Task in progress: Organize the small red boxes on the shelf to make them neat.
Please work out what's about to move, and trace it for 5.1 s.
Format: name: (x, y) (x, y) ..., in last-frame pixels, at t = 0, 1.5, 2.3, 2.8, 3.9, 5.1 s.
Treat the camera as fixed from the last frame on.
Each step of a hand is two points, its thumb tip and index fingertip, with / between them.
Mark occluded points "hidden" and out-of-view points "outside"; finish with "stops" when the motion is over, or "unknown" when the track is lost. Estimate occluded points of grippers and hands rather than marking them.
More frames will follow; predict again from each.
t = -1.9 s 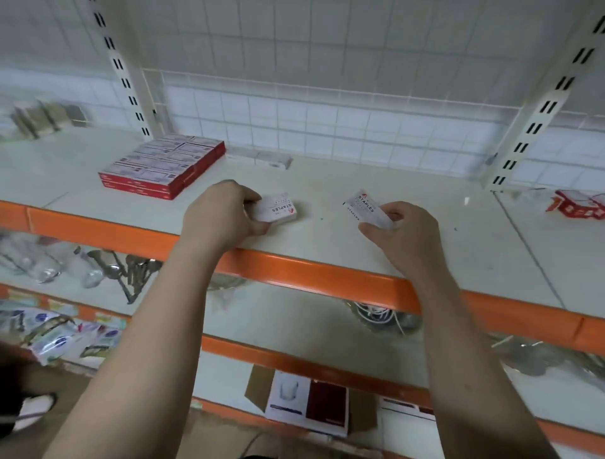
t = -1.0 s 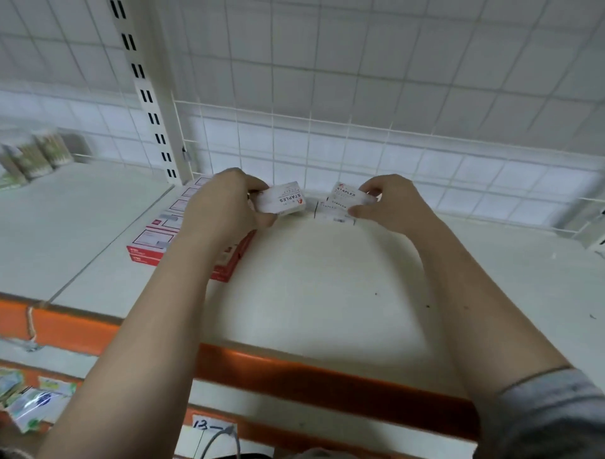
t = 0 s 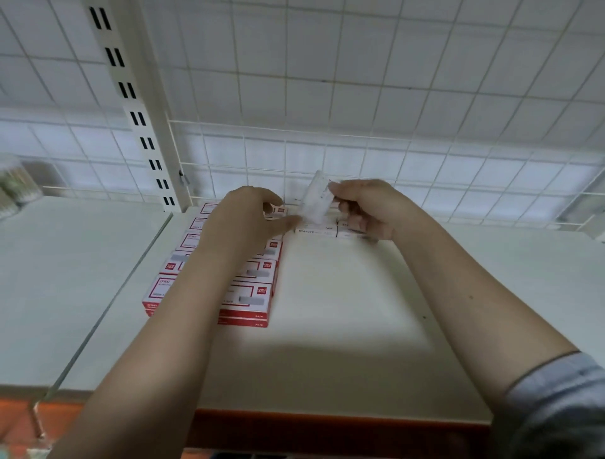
white staples box: (317, 197) (322, 218) stops
left hand: (300, 215)/(283, 196) (310, 228)/(315, 200) (334, 220)/(331, 208) (425, 282)/(430, 258) outside outside
right hand: (328, 190)/(326, 193) (360, 238)/(355, 207) (388, 256)/(406, 230) (535, 355)/(551, 323) outside outside

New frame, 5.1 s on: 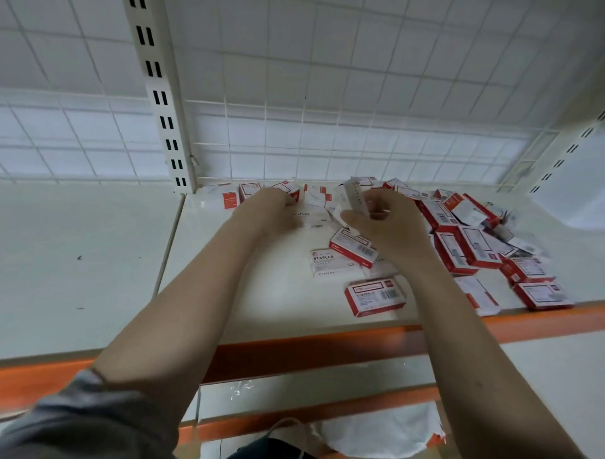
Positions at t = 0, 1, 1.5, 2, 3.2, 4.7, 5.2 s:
white staples box: (310, 217) (41, 300) outside outside outside outside outside
white staples box: (353, 200) (213, 261) outside outside outside outside outside
left hand: (297, 219)/(296, 204) (59, 297)/(54, 271) outside outside outside outside outside
right hand: (344, 210)/(351, 197) (200, 284)/(201, 246) outside outside outside outside outside

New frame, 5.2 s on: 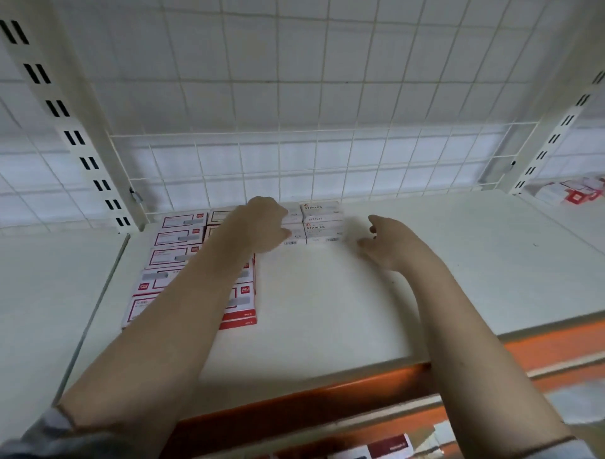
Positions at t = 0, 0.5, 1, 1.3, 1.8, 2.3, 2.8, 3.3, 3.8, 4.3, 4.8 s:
white staples box: hidden hidden outside outside outside outside outside outside outside (448, 345) (316, 230)
red and white staples box: hidden hidden outside outside outside outside outside outside outside (535, 271) (425, 206)
left hand: (289, 227)/(282, 211) (393, 243)/(391, 224) outside/(601, 263) outside outside outside outside outside outside/(597, 300) (459, 376)/(424, 334) (318, 249)/(296, 217)
right hand: (361, 237)/(367, 222) (511, 292)/(504, 273) outside outside outside outside outside outside outside (560, 265)/(539, 270) (441, 195)/(431, 207)

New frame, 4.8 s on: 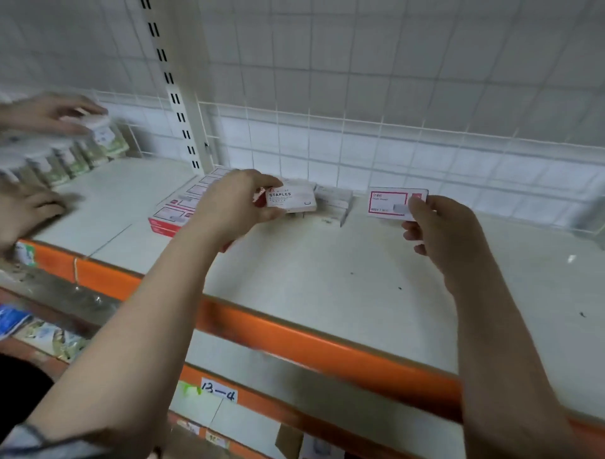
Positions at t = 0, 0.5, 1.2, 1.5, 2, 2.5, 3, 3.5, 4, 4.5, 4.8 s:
red and white staples box: (397, 203) (372, 190) (277, 207) (185, 234) (150, 239) (154, 239) (168, 244) stops
left hand: (283, 210)/(280, 182) (277, 200)/(289, 177) (226, 176)/(236, 170) (181, 183)/(191, 179) (151, 193)/(165, 190) (155, 190)/(170, 187) (231, 198)/(248, 197) (527, 336)/(547, 336) outside outside outside
right hand: (416, 196)/(400, 205) (386, 184)/(374, 196) (282, 209)/(276, 212) (192, 230)/(185, 229) (148, 243)/(154, 240) (154, 241)/(169, 230) (308, 278)/(317, 281) outside outside outside outside

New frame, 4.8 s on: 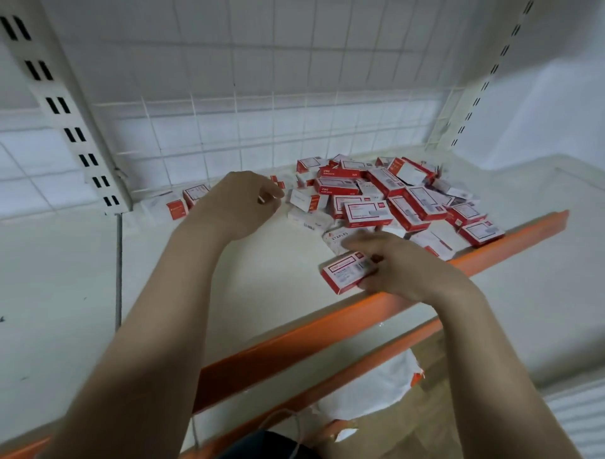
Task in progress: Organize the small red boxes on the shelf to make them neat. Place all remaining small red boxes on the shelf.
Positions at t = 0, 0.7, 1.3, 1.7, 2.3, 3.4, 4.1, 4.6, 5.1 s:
red and white staples box: (348, 272) (381, 246) (317, 266) (92, 379) outside outside hidden hidden hidden
white box with orange stripe: (307, 200) (309, 195) (200, 245) outside outside outside outside stops
left hand: (277, 194)/(285, 192) (328, 205)/(303, 186) (197, 262)/(187, 230) outside outside outside unknown
right hand: (362, 282)/(337, 241) (384, 263)/(388, 240) (324, 283)/(322, 249) (112, 397)/(96, 351) outside outside unknown

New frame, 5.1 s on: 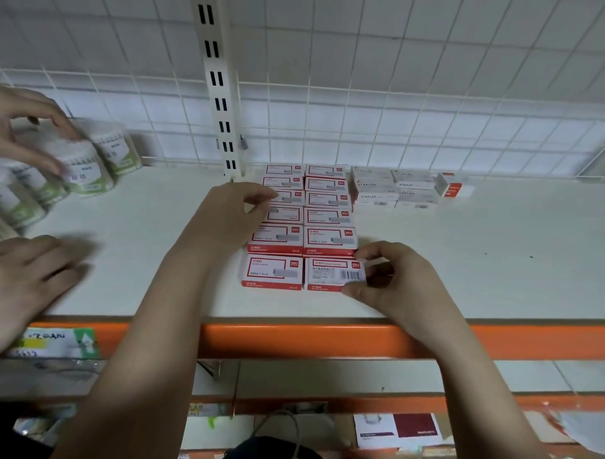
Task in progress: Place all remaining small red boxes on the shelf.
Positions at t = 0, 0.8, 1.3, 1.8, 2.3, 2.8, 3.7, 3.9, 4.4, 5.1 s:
left hand: (266, 195)/(277, 188) (258, 190)/(267, 184) (254, 195)/(262, 193) (270, 292)/(254, 280) (269, 284)/(255, 278) (312, 209)/(300, 218) outside outside outside outside
right hand: (338, 286)/(352, 261) (356, 271)/(346, 271) (365, 252)/(364, 265) (343, 285)/(358, 258) (336, 282)/(353, 260) (434, 267)/(422, 254) outside outside outside outside

